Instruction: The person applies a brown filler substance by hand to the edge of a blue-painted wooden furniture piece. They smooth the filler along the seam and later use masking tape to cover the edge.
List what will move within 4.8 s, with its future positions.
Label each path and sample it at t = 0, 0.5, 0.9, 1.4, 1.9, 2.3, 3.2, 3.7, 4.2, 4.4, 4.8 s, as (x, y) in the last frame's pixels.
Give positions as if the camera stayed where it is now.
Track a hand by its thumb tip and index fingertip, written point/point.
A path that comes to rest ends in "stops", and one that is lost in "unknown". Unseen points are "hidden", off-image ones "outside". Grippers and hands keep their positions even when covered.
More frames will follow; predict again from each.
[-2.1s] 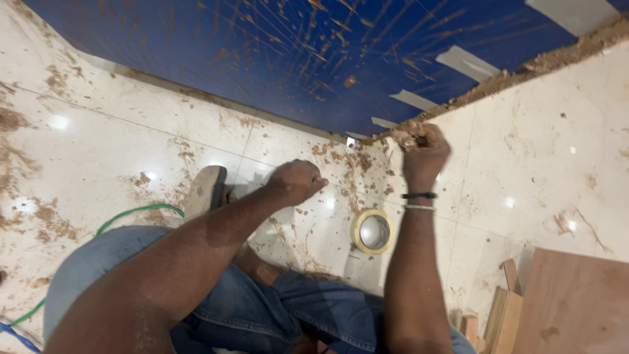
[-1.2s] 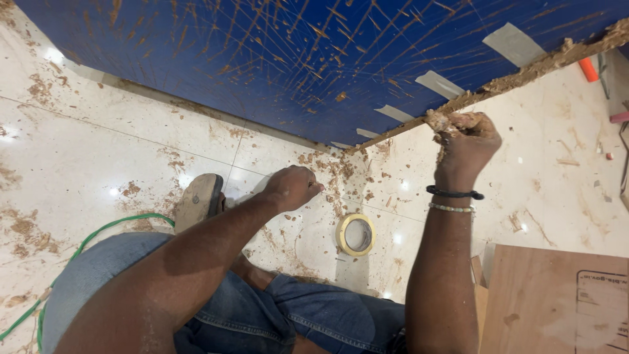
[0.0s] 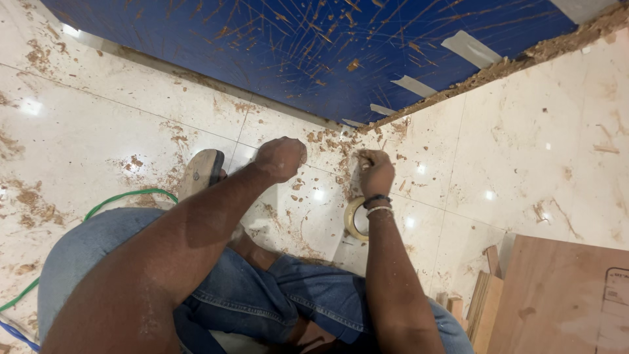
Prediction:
lump of brown wood filler: (364, 160) (344, 172) (392, 177) (346, 154) (390, 145) (452, 115) (505, 105) (458, 102) (438, 116) (443, 120) (444, 116)
left hand: (296, 164)/(299, 161) (298, 194)/(306, 176) (311, 180)/(312, 183) (330, 146)/(332, 149) (336, 147)/(333, 148) (325, 152)/(318, 157) (327, 150)/(322, 158) (325, 151)/(323, 153) (309, 158)/(305, 162) (311, 158)/(306, 161) (319, 157)/(315, 160)
right hand: (368, 162)/(365, 150) (344, 174)/(345, 166) (387, 175)/(390, 168) (349, 155)/(348, 142) (382, 138)/(382, 131) (444, 97)/(459, 101) (513, 91)/(509, 83) (452, 85)/(468, 89) (436, 106)/(442, 101) (452, 113)/(449, 105) (446, 105)/(449, 98)

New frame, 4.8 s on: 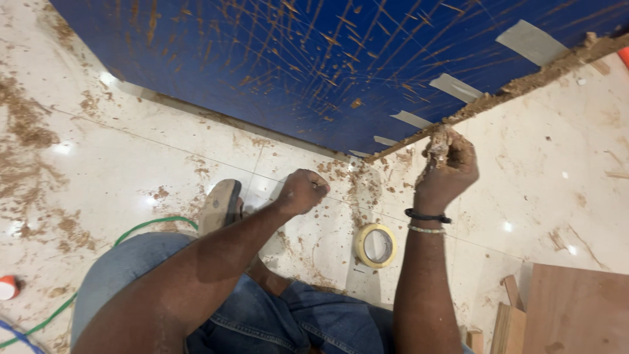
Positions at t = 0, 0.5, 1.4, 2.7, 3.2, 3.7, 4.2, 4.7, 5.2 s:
lump of brown wood filler: (443, 147) (455, 142) (507, 117) (573, 89) (626, 63) outside outside (579, 66) (474, 114)
right hand: (444, 137)/(446, 131) (456, 125)/(468, 131) (510, 99)/(517, 118) (576, 68)/(583, 90) (615, 39)/outside outside outside (584, 41)/(609, 27) (469, 98)/(492, 82)

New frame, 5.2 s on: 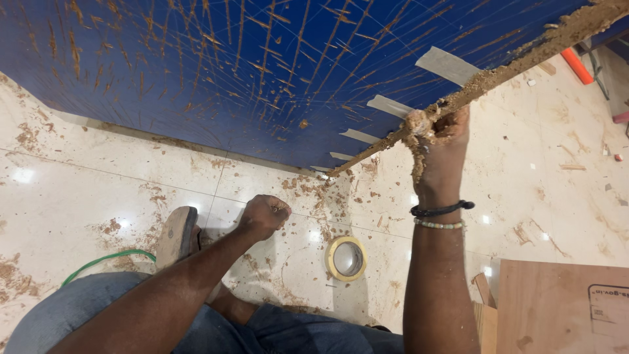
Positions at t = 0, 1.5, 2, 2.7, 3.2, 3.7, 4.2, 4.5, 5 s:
lump of brown wood filler: (422, 127) (362, 177) (344, 177) (349, 203) (336, 203) (327, 191) (327, 190) (306, 195) (322, 214)
left hand: (290, 211)/(285, 214) (279, 206)/(279, 209) (278, 202)/(278, 207) (280, 198)/(280, 201) (277, 198)/(280, 198) (284, 201)/(284, 201) (283, 202)/(283, 202) (276, 198)/(278, 198) (289, 210)/(289, 200)
right hand: (415, 112)/(436, 96) (358, 179)/(360, 165) (340, 188)/(365, 171) (351, 189)/(350, 182) (346, 191)/(340, 182) (337, 182)/(330, 175) (333, 183)/(328, 177) (304, 185)/(300, 182) (320, 207)/(314, 196)

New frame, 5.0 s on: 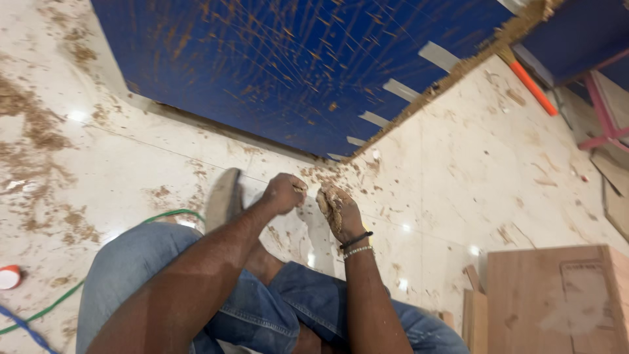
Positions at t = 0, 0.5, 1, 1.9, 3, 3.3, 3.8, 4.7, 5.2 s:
lump of brown wood filler: (331, 202) (319, 187) (344, 191) (359, 178) (354, 181) (365, 170) (347, 188) (316, 187) (317, 187)
left hand: (304, 195)/(303, 188) (323, 171)/(315, 181) (318, 180)/(308, 185) (310, 188)/(295, 183) (310, 190)/(293, 182) (311, 189)/(298, 184) (311, 190)/(297, 183) (304, 191)/(295, 190) (301, 198)/(292, 195)
right hand: (330, 194)/(324, 186) (323, 183)/(319, 177) (349, 180)/(341, 183) (365, 178)/(363, 176) (347, 180)/(358, 174) (356, 165)/(368, 162) (348, 186)/(350, 173) (326, 173)/(316, 169) (326, 176)/(320, 169)

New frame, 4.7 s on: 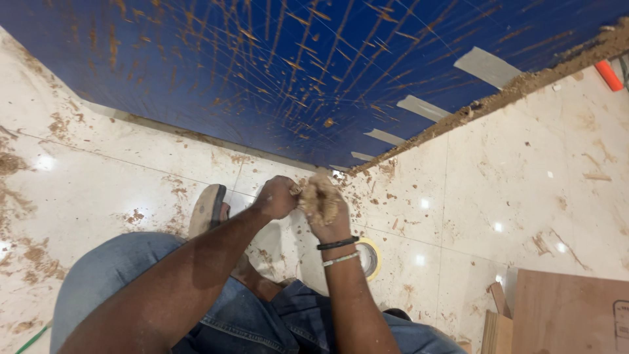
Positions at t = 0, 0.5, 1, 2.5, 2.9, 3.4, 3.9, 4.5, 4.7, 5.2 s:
lump of brown wood filler: (317, 199) (320, 196) (339, 196) (428, 162) (478, 144) (497, 127) (613, 92) outside outside outside
left hand: (305, 198)/(296, 195) (303, 205)/(294, 200) (299, 204)/(289, 195) (318, 194)/(307, 184) (319, 196)/(308, 189) (323, 202)/(314, 197) (326, 204)/(318, 201) (334, 199)/(328, 198) (333, 196)/(324, 192) (349, 192)/(339, 187)
right hand: (329, 182)/(318, 178) (331, 183)/(324, 173) (340, 190)/(334, 180) (429, 150)/(431, 143) (475, 127)/(488, 124) (491, 104)/(506, 128) (593, 63)/(618, 97) outside outside outside

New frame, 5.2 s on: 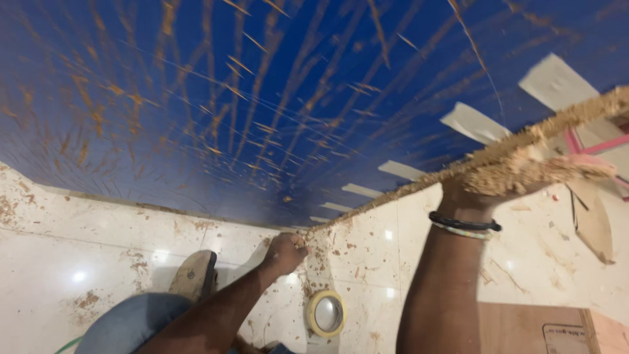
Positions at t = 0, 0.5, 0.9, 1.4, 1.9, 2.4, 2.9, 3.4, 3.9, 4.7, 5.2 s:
lump of brown wood filler: (516, 175) (390, 213) (347, 234) (391, 330) (339, 286) (376, 267) (367, 255) (361, 245) (338, 277) (362, 231) (401, 237)
left hand: (311, 247)/(301, 242) (362, 270)/(357, 275) (362, 272)/(359, 279) (355, 294)/(343, 308) (329, 271)/(321, 274) (320, 270)/(318, 274) (328, 271)/(326, 273) (311, 255)/(306, 260) (319, 266)/(317, 251) (303, 263)/(298, 246) (326, 289)/(322, 274)
right hand: (531, 140)/(590, 137) (388, 189)/(421, 184) (372, 228)/(356, 195) (432, 317)/(395, 278) (366, 271)/(348, 250) (410, 267)/(381, 207) (405, 167)/(412, 145) (361, 236)/(360, 220) (335, 276)/(333, 264) (354, 228)/(368, 203) (387, 224)/(410, 182)

